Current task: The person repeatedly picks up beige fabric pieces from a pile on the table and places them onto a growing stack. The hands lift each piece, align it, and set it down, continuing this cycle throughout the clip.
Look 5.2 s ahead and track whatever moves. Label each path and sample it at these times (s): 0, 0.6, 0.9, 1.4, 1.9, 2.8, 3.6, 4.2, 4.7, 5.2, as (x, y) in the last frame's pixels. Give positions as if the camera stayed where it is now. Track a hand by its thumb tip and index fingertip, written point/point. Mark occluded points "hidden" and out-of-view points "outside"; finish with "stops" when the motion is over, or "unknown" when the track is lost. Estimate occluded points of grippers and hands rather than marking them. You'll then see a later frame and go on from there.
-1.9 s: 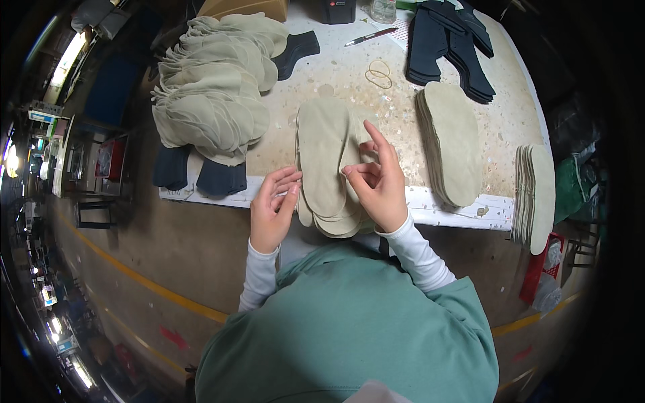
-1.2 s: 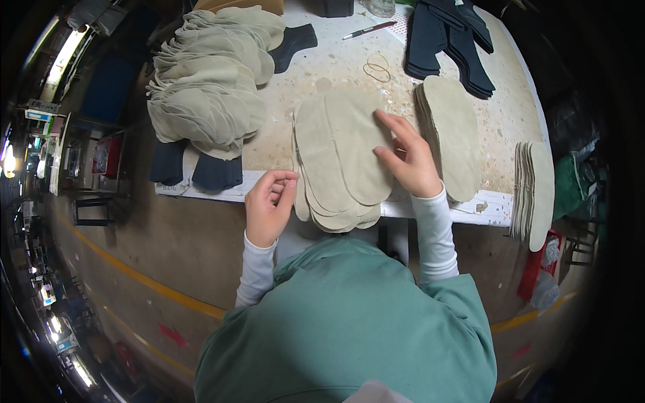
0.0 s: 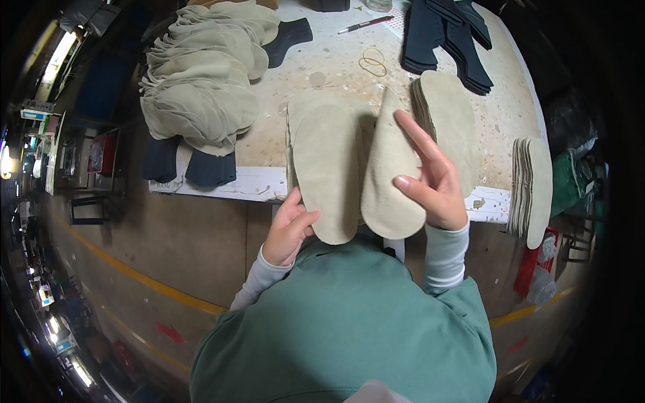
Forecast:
beige fabric insole: (391, 171) (325, 170) (324, 175) (372, 161) (447, 131) (452, 128) stops
beige fabric insole: (329, 173) (306, 188) hidden hidden hidden hidden hidden hidden hidden hidden
beige fabric insole: hidden hidden hidden (336, 160) (336, 160) (336, 160) (322, 152) (377, 162) (398, 163) (324, 155)
beige fabric insole: hidden hidden hidden hidden hidden hidden (306, 180) (323, 158) (326, 158) (308, 185)
left hand: (315, 212)/(317, 181) (317, 208)/(322, 187) (317, 207)/(321, 187) (323, 207)/(337, 202) (308, 198)/(321, 193) (283, 184)/(289, 173) (277, 187)/(283, 176) (289, 177)/(293, 169) (299, 186)/(304, 165) (311, 197)/(320, 175)
right hand: (395, 180)/(405, 114) (342, 217)/(347, 160) (351, 211)/(358, 160) (400, 161)/(374, 124) (465, 138)/(469, 112) (396, 156)/(406, 112) (343, 163)/(344, 119) (392, 183)/(401, 142) (396, 172)/(410, 113) (349, 183)/(351, 135)

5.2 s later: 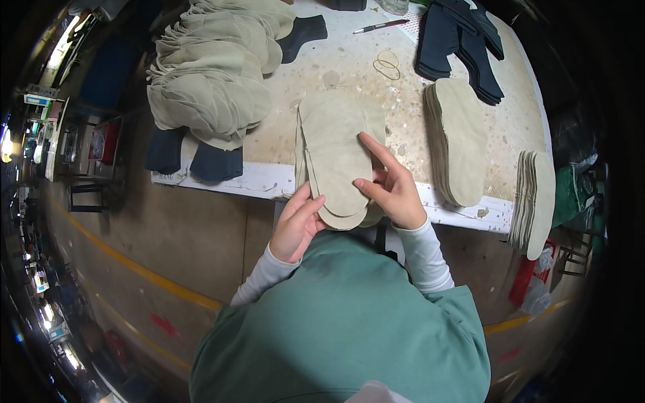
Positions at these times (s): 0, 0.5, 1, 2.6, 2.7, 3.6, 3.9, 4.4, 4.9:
beige fabric insole: (338, 156) (336, 165) (368, 163) (463, 139) stops
beige fabric insole: hidden hidden hidden (347, 152) (347, 152) (351, 159) (367, 151) (377, 155) (377, 148)
beige fabric insole: hidden hidden hidden hidden hidden (317, 155) (318, 153) (322, 155) (332, 177)
left hand: (319, 197)/(328, 175) (324, 199)/(328, 176) (356, 222)/(369, 219) (304, 169)/(310, 167) (304, 169)/(311, 166) (301, 171)/(297, 140) (305, 173)/(298, 137) (301, 185)/(289, 152) (326, 207)/(309, 167)
right hand: (357, 185)/(362, 137) (363, 193)/(368, 152) (397, 165)/(374, 128) (444, 156)/(450, 123) (438, 161)/(443, 127) (364, 154)/(362, 125) (376, 161)/(382, 123) (384, 166)/(392, 127) (374, 157)/(389, 95)

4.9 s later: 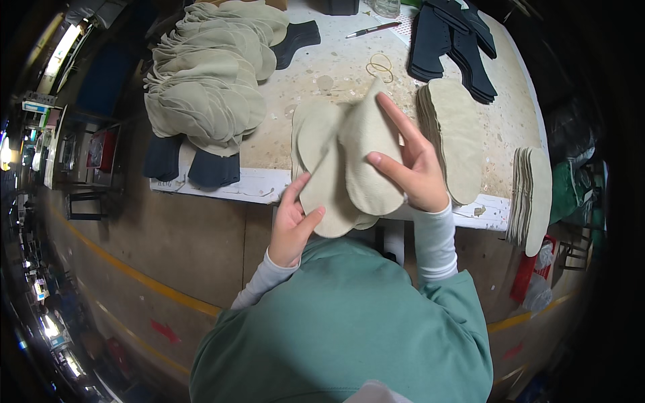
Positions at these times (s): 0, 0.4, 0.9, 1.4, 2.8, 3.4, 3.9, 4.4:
beige fabric insole: (371, 151) (325, 160) (334, 174) (337, 185) (454, 138) stops
beige fabric insole: (329, 181) (327, 219) (342, 233) hidden hidden hidden hidden hidden
beige fabric insole: hidden hidden hidden hidden (346, 162) (346, 162) (338, 173) (333, 170)
left hand: (323, 211)/(306, 172) (323, 241)/(323, 211) (338, 239)/(347, 210) (333, 229)/(345, 217) (325, 207)/(335, 198) (300, 218)/(306, 219) (321, 224)/(322, 233) (305, 220)/(311, 215)
right hand: (369, 160)/(381, 98) (341, 179)/(343, 134) (352, 201)/(353, 153) (355, 226)/(360, 175) (471, 147)/(479, 122) (425, 144)/(438, 109) (359, 161)/(365, 126) (356, 154)/(350, 117)

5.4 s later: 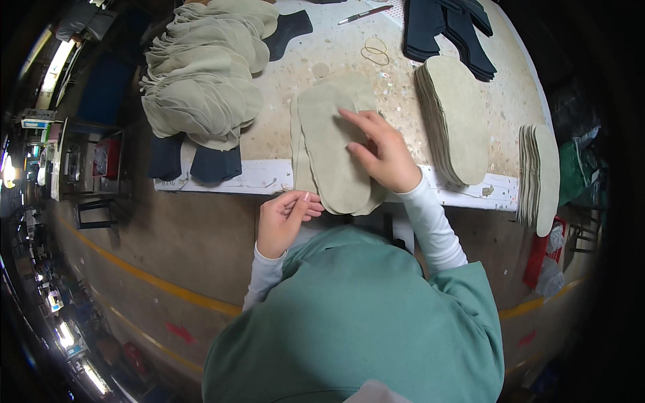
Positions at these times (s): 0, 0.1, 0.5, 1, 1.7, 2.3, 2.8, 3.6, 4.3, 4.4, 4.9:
beige fabric insole: (336, 147) (356, 145) (386, 143) (386, 141) (385, 142) (386, 140) (386, 140) (389, 137) (328, 148) (330, 151) (334, 156)
beige fabric insole: hidden (320, 146) (333, 137) (334, 137) (334, 137) (334, 137) (334, 137) (334, 135) (326, 198) (326, 201) hidden
left hand: (307, 195)/(316, 197) (306, 193)/(315, 194) (307, 162)/(306, 153) (336, 138)/(329, 133) (203, 217)/(202, 220) (207, 228)/(206, 231) (227, 200)/(229, 200) (324, 165)/(307, 134) (313, 195)/(321, 181) (316, 195)/(327, 183) (325, 197)/(337, 189)
right hand: (356, 146)/(346, 111) (375, 142)/(366, 110) (406, 154)/(405, 122) (400, 154)/(401, 125) (400, 150)/(400, 122) (401, 149)/(401, 122) (406, 148)/(404, 121) (401, 146)/(409, 106) (350, 166)/(348, 121) (354, 172)/(351, 128) (373, 174)/(375, 133)

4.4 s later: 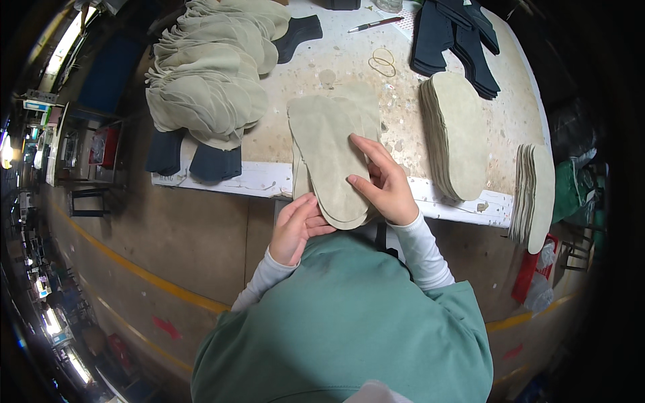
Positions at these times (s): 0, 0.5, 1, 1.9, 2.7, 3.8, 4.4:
beige fabric insole: (331, 158) (335, 163) (377, 154) (462, 133) stops
beige fabric insole: hidden hidden hidden (356, 151) (356, 151) (353, 152) (396, 150)
beige fabric insole: hidden hidden hidden hidden hidden (325, 169) (348, 138)
left hand: (313, 201)/(325, 189) (322, 203)/(334, 196) (347, 216)/(362, 212) (334, 205)/(347, 204) (297, 184)/(308, 177) (304, 192)/(307, 180) (358, 176)/(343, 171)
right hand: (353, 181)/(354, 137) (371, 183)/(376, 144) (408, 154)/(381, 119) (482, 132)/(487, 106) (436, 162)/(450, 122) (370, 177)/(371, 136) (403, 195)/(419, 151)

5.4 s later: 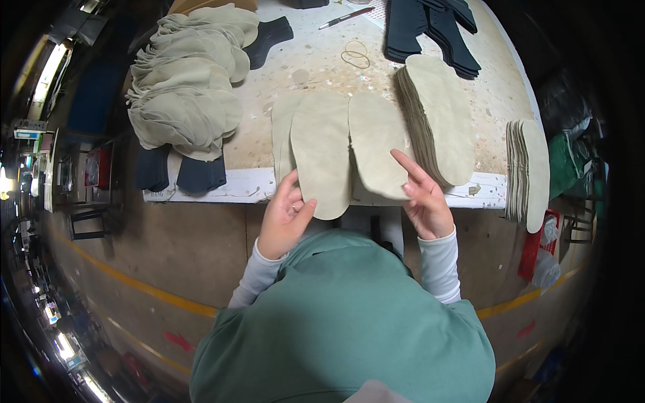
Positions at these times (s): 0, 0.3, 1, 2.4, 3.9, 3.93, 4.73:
beige fabric insole: (378, 147) (348, 155) (330, 172) (440, 118) stops
beige fabric insole: (321, 154) (316, 175) hidden hidden hidden hidden hidden
beige fabric insole: hidden hidden hidden (327, 154) (365, 158) (368, 160) (365, 174)
left hand: (311, 204)/(303, 168) (315, 223)/(320, 196) (321, 220)/(330, 204) (254, 189)/(266, 177) (303, 216)/(301, 191) (307, 221)/(303, 193) (311, 221)/(302, 186)
right hand: (402, 188)/(395, 153) (368, 205)/(359, 156) (370, 191)/(371, 153) (462, 163)/(479, 123) (379, 180)/(384, 140) (383, 184)/(388, 144) (374, 220)/(383, 173)

